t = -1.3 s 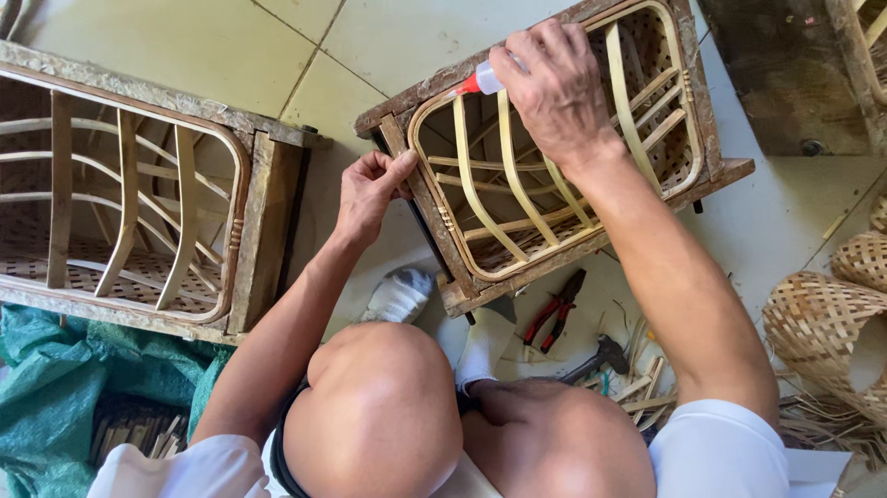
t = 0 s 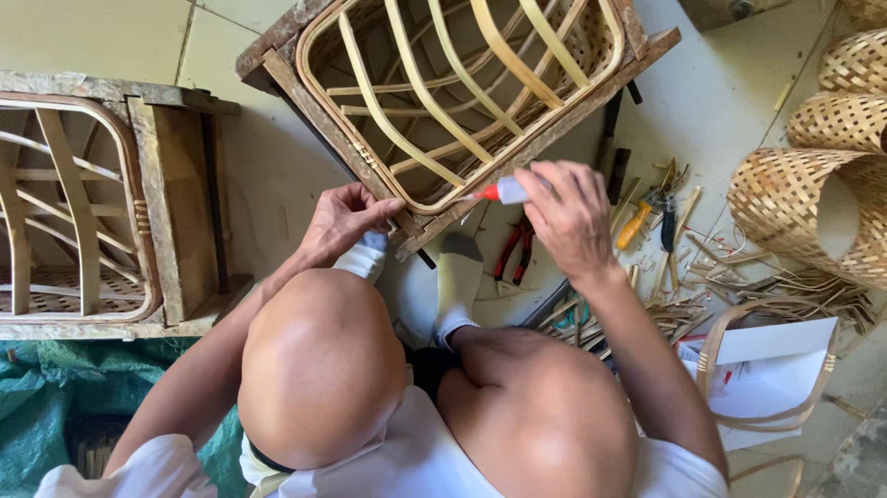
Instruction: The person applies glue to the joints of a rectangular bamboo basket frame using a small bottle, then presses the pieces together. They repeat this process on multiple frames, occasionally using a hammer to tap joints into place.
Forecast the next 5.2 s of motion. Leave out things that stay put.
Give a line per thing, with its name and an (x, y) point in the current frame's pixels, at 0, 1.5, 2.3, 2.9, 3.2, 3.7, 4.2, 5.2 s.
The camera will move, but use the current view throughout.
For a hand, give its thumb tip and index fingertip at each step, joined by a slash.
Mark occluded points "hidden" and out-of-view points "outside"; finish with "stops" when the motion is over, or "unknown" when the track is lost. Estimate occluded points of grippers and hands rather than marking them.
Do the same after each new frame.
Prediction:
small glue bottle with red cap: (507, 190) (548, 140) (591, 113) (687, 87) (668, 80) (682, 65) (668, 66) (651, 12)
bamboo basket in wooden mold, five cross strips: (457, 80) (457, 77) (451, 72) (449, 63) (452, 61) (450, 52) stops
right hand: (527, 199)/(519, 172) (569, 134)/(562, 121) (610, 106)/(608, 98) (703, 97)/(709, 73) (693, 74)/(690, 65) (667, 86)/(696, 58) (658, 81)/(675, 68) (646, 29)/(664, 17)

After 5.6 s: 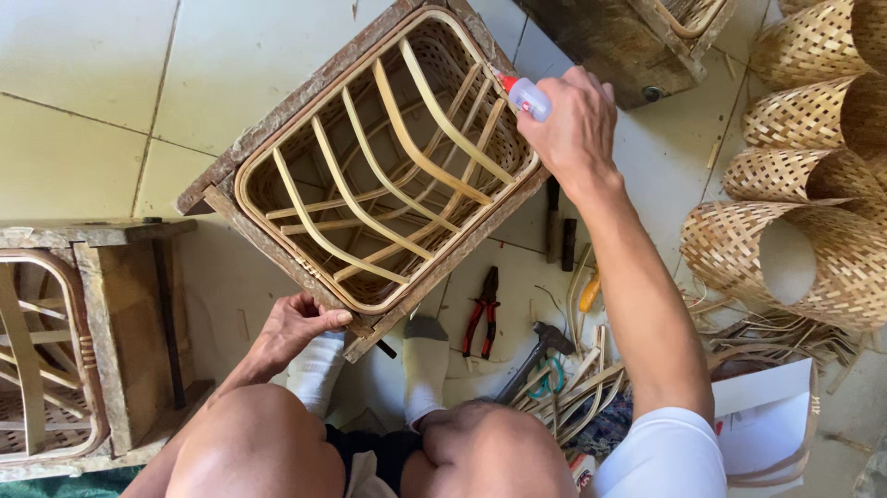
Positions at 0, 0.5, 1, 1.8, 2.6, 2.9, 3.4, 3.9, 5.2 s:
small glue bottle with red cap: (527, 97) (626, 132) (614, 187) (588, 179) stops
bamboo basket in wooden mold, five cross strips: (388, 163) (381, 166) (387, 187) (387, 187) (387, 187) (387, 187) (387, 187) (371, 180) (260, 230)
bamboo basket in wooden mold, darker wide strips: (55, 353) (55, 353) (55, 353) (55, 353) outside outside (55, 74) (149, 40) (149, 40)
left hand: (346, 317)/(330, 319) (339, 319)/(320, 327) (355, 329)/(348, 303) outside outside outside outside (256, 270)/(181, 238) (125, 337)/(160, 321)
right hand: (526, 110)/(539, 98) (601, 145)/(614, 134) (591, 180)/(614, 178) (599, 280)/(615, 253) (512, 301)/(520, 271) (485, 333)/(487, 305) (468, 331)/(473, 303) (422, 303)/(409, 283) (429, 265)/(444, 238)

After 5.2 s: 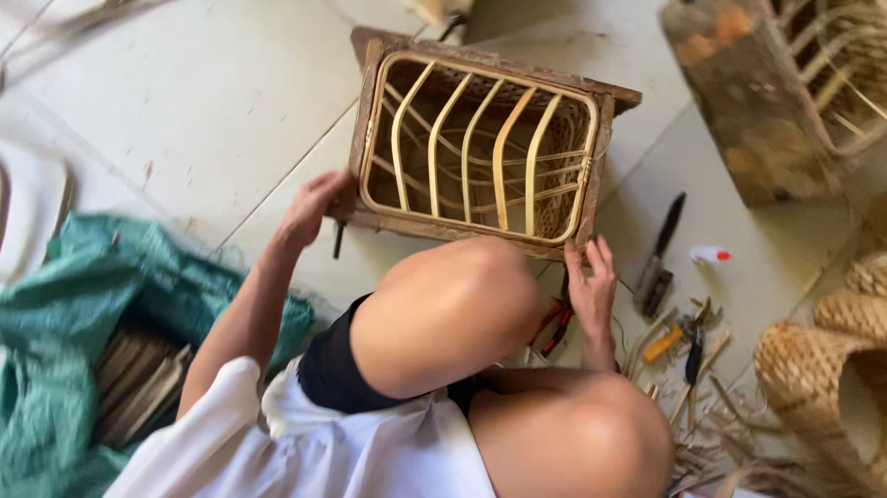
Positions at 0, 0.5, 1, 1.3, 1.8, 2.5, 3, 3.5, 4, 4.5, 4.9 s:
bamboo basket in wooden mold, five cross strips: (480, 147) (330, 110) (297, 104) (297, 104) (316, 68) (370, 117) (351, 90) (351, 103) stops
bamboo basket in wooden mold, four thin cross strips: (804, 76) (804, 76) (804, 76) (804, 76) (804, 76) (804, 76) (804, 76) (804, 76) (797, 101) (791, 120) (737, 180)
knife with dark blade: (660, 249) (660, 249) (660, 249) (660, 249) (660, 249) (691, 264) (701, 403) (688, 389) stops
left hand: (341, 169)/(354, 177) (223, 194)/(218, 192) (325, 231)/(317, 217) (342, 230)/(306, 191) (404, 212)/(401, 182) (476, 232)/(450, 223) (474, 217)/(462, 200) (436, 198)/(436, 185) (450, 190)/(453, 178) (556, 178)/(577, 137) (567, 201)/(595, 170)
right hand: (570, 248)/(586, 238) (453, 225)/(450, 211) (504, 243)/(492, 242) (488, 267)/(480, 269) (499, 293)/(492, 290) (626, 303)/(636, 310) (645, 421)/(644, 427) (770, 184)/(813, 175) unknown

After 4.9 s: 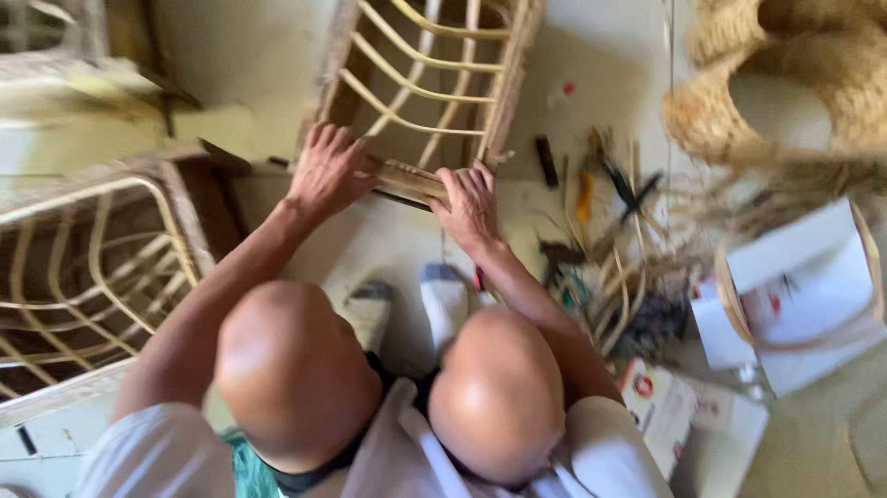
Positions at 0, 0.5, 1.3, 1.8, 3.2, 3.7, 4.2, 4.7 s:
bamboo basket in wooden mold, four thin cross strips: (423, 76) (411, 127) (404, 164) (399, 154) (412, 141) (413, 136) (410, 135) (405, 132)
claw hammer with dark handle: (554, 266) (561, 280) (531, 264) (517, 216) (515, 99) (508, 32) outside (298, 106)
left hand: (378, 184)/(369, 144) (386, 240)/(383, 197) (331, 209)/(316, 179) (328, 206)/(317, 180) (335, 143)/(326, 128) (332, 127)/(323, 118) (330, 120)/(323, 115) (324, 230)/(315, 207)
right hand: (428, 203)/(437, 172) (543, 284)/(564, 272) (495, 322)/(490, 305) (527, 240)/(521, 238) (523, 125)/(517, 134) (514, 56)/(509, 67) (405, 8)/(413, 24) (331, 123)/(341, 138)

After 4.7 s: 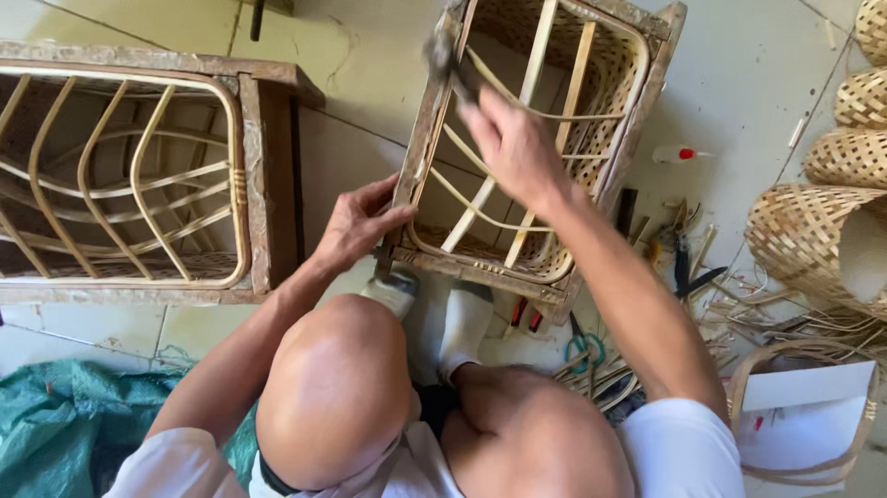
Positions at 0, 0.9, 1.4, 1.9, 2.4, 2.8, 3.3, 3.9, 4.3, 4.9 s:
small glue bottle with red cap: (675, 154) (675, 154) (675, 154) (675, 154) (693, 157) (725, 108) (600, 19) (582, 2) (594, 2) (614, 18)
bamboo basket in wooden mold, four thin cross strips: (529, 138) (530, 171) (533, 167) (534, 165) (518, 139) (532, 140) (524, 142) stops
claw hammer with dark handle: (460, 83) (583, 341) (619, 333) (585, 322) (574, 327) stops
left hand: (409, 211)/(402, 177) (423, 271)/(465, 258) (436, 268)/(444, 230) (423, 215)/(421, 175) (419, 212)/(410, 176) (446, 117)/(414, 77) (488, 49)/(448, 13) (478, 53)/(450, 23) (479, 54)/(447, 17) (476, 58)/(441, 14)
right hand: (477, 109)/(473, 125) (565, 355)/(572, 330) (591, 341)/(597, 332) (574, 328)/(591, 319) (664, 150)/(697, 158) (679, 130)/(699, 116) (584, 49)/(610, 9) (572, 32)/outside (592, 25)/outside (608, 41)/(626, 13)

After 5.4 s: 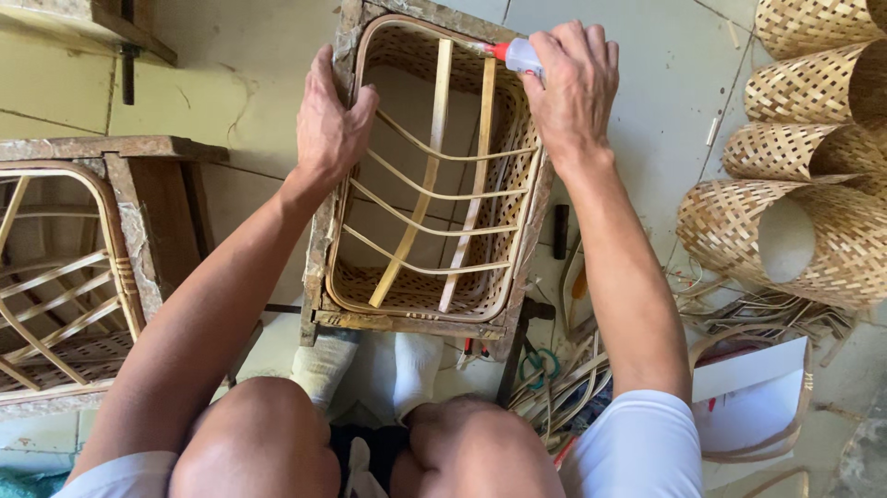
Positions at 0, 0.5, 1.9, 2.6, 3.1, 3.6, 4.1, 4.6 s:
small glue bottle with red cap: (521, 55) (572, 71) (617, 200) (598, 185) (587, 254) (571, 310) (568, 335) (547, 391)
bamboo basket in wooden mold, four thin cross strips: (435, 172) (439, 170) (429, 170) (430, 168) (432, 172) (430, 175) (432, 188) (430, 199)
left hand: (368, 90)/(318, 43) (358, 94)/(318, 46) (357, 86)/(328, 51) (360, 77)/(333, 57) (361, 82)/(338, 56) (350, 67)/(336, 89) (323, 244)/(309, 206) (321, 290)/(313, 250)
right hand: (529, 74)/(537, 46) (557, 81)/(569, 53) (562, 175)/(554, 180) (553, 165)/(543, 177) (538, 221)/(535, 233) (529, 264)/(527, 265) (528, 267)/(526, 275) (517, 316)/(514, 316)

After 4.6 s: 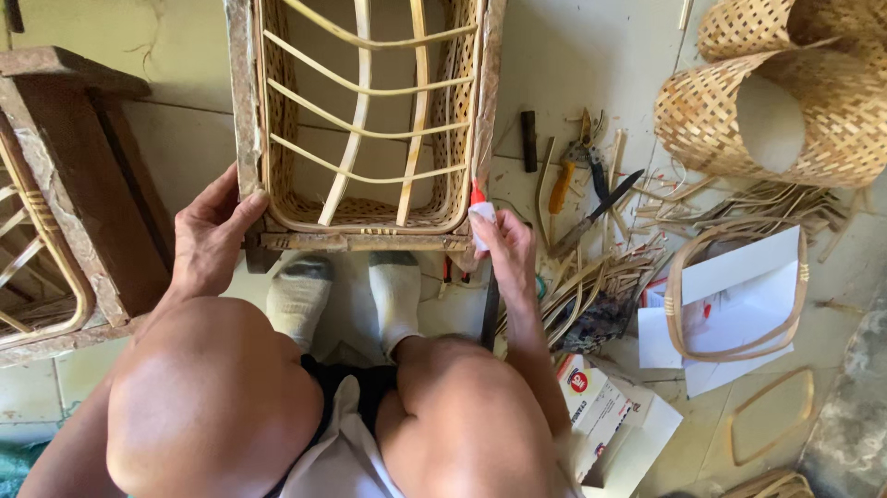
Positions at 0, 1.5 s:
small glue bottle with red cap: (481, 220) (479, 243)
bamboo basket in wooden mold, four thin cross strips: (369, 94) (375, 111)
left hand: (259, 198)/(248, 161) (282, 225)/(261, 173)
right hand: (478, 219)/(478, 223) (474, 255)/(487, 226)

